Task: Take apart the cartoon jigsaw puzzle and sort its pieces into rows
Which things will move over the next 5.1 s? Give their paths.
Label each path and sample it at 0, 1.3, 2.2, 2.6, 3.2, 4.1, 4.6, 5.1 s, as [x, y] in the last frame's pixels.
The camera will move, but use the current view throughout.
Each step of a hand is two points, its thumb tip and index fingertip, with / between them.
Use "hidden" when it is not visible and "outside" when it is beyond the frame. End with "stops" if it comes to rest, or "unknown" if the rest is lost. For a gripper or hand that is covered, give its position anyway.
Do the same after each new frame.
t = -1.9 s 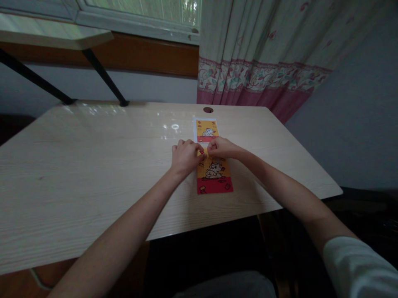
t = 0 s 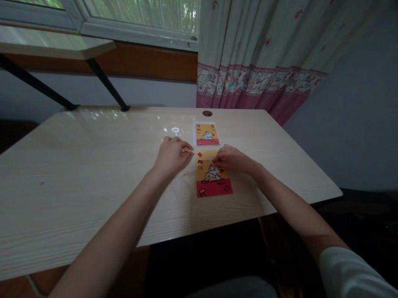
small yellow puzzle piece: [211, 161] [209, 162] [209, 162] [208, 163] [207, 163] [208, 153] [176, 145] hidden
left hand: [191, 153]/[191, 151] [210, 165]/[202, 160] [211, 166]/[201, 160] [211, 167]/[202, 160] [210, 167]/[201, 161] [207, 157]/[205, 154] [174, 144]/[175, 142] unknown
right hand: [214, 165]/[214, 166] [212, 164]/[214, 165] [212, 164]/[213, 165] [214, 166]/[213, 166] [211, 163]/[208, 163] [210, 155]/[208, 152] [212, 166]/[213, 164] [213, 165]/[212, 165]

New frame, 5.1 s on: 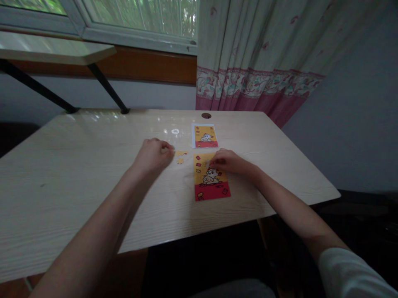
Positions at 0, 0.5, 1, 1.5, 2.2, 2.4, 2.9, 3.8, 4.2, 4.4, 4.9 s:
yellow puzzle piece with red mark: [183, 154] [185, 154] [203, 156] [204, 155] [204, 155] [204, 156] [209, 153] [209, 163] stops
right hand: [212, 167]/[211, 167] [213, 158]/[212, 158] [204, 159]/[206, 158] [207, 155]/[208, 156] [207, 157]/[208, 159] [207, 158]/[209, 161] [211, 153]/[212, 152] [210, 165]/[209, 165] [210, 166]/[209, 166] [211, 165]/[210, 165] [211, 165]/[213, 162]

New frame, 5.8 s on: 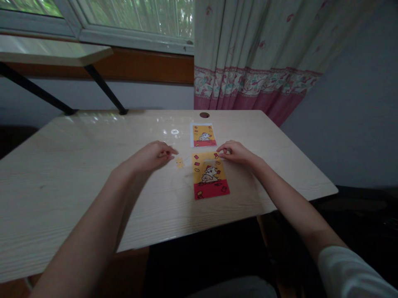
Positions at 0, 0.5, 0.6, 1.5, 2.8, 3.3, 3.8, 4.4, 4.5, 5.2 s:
small yellow puzzle piece: [178, 161] [179, 161] [178, 161] [178, 161] [207, 156] [207, 156] [206, 159] stops
left hand: [172, 156]/[177, 155] [174, 160]/[179, 160] [175, 161]/[178, 160] [176, 162]/[177, 161] [205, 159]/[206, 156] [207, 157]/[203, 153] [202, 161]/[204, 159] [201, 168]/[210, 166] stops
right hand: [220, 155]/[218, 153] [219, 155]/[217, 153] [219, 155]/[217, 153] [219, 155]/[217, 153] [209, 158]/[209, 159] [209, 158]/[210, 158] [216, 162]/[216, 159] [216, 166]/[215, 163] stops

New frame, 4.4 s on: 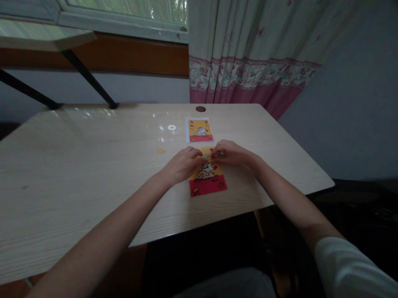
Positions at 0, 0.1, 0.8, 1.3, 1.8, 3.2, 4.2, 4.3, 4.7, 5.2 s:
small yellow puzzle piece: [160, 151] [160, 151] [160, 151] [160, 150] [161, 149] hidden [193, 152] [195, 153] [205, 155] [206, 155]
left hand: [198, 164]/[207, 162] [199, 164]/[207, 161] [200, 165]/[207, 164] [180, 153]/[186, 150] [158, 148]/[161, 149] unknown
right hand: [213, 161]/[212, 159] [213, 160]/[211, 157] [211, 161]/[212, 159] [218, 150]/[217, 151] [218, 151]/[215, 149] [214, 147]/[212, 146] [210, 153]/[210, 153] [211, 154]/[211, 154] stops

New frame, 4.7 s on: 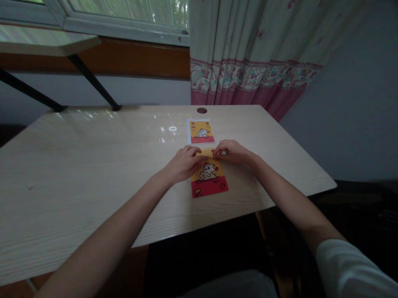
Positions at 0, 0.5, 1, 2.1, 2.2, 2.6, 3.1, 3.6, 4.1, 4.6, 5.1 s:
small yellow puzzle piece: [180, 161] [180, 161] [180, 161] [180, 161] [180, 161] [179, 160] [178, 162] [177, 162] [184, 150] [202, 152] [203, 154]
left hand: [202, 164]/[208, 158] [204, 164]/[208, 159] [199, 160]/[204, 155] [180, 162]/[184, 161] [180, 162]/[183, 161] [178, 163]/[180, 161] [176, 164]/[176, 163] [176, 165]/[177, 164] [185, 154]/[182, 152] [200, 154]/[196, 150] [198, 155]/[199, 153]
right hand: [215, 157]/[215, 157] [214, 156]/[214, 155] [214, 156]/[215, 155] [215, 151]/[216, 151] [215, 151]/[216, 152] [215, 152]/[216, 152] [215, 151]/[216, 151] [215, 151]/[216, 151] [212, 151]/[217, 151] [208, 152]/[208, 150] [207, 157]/[207, 154]

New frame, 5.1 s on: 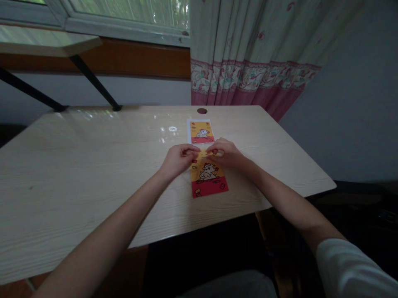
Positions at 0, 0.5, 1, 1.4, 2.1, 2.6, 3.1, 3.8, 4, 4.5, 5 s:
left hand: [198, 155]/[199, 153] [193, 161]/[203, 161] [194, 165]/[205, 162] [197, 166]/[203, 164] [198, 165]/[203, 160] [203, 166]/[204, 154] [205, 170]/[203, 155] [200, 183]/[199, 164] [190, 189]/[191, 169] [191, 192]/[192, 173] [185, 169]/[186, 160]
right hand: [207, 157]/[207, 154] [208, 160]/[208, 158] [208, 159]/[208, 158] [208, 159]/[209, 160] [213, 157]/[210, 155] [212, 164]/[206, 151] [209, 169]/[205, 152] [216, 186]/[211, 162] [224, 184]/[219, 161] [226, 183]/[221, 166] [228, 171]/[222, 162]

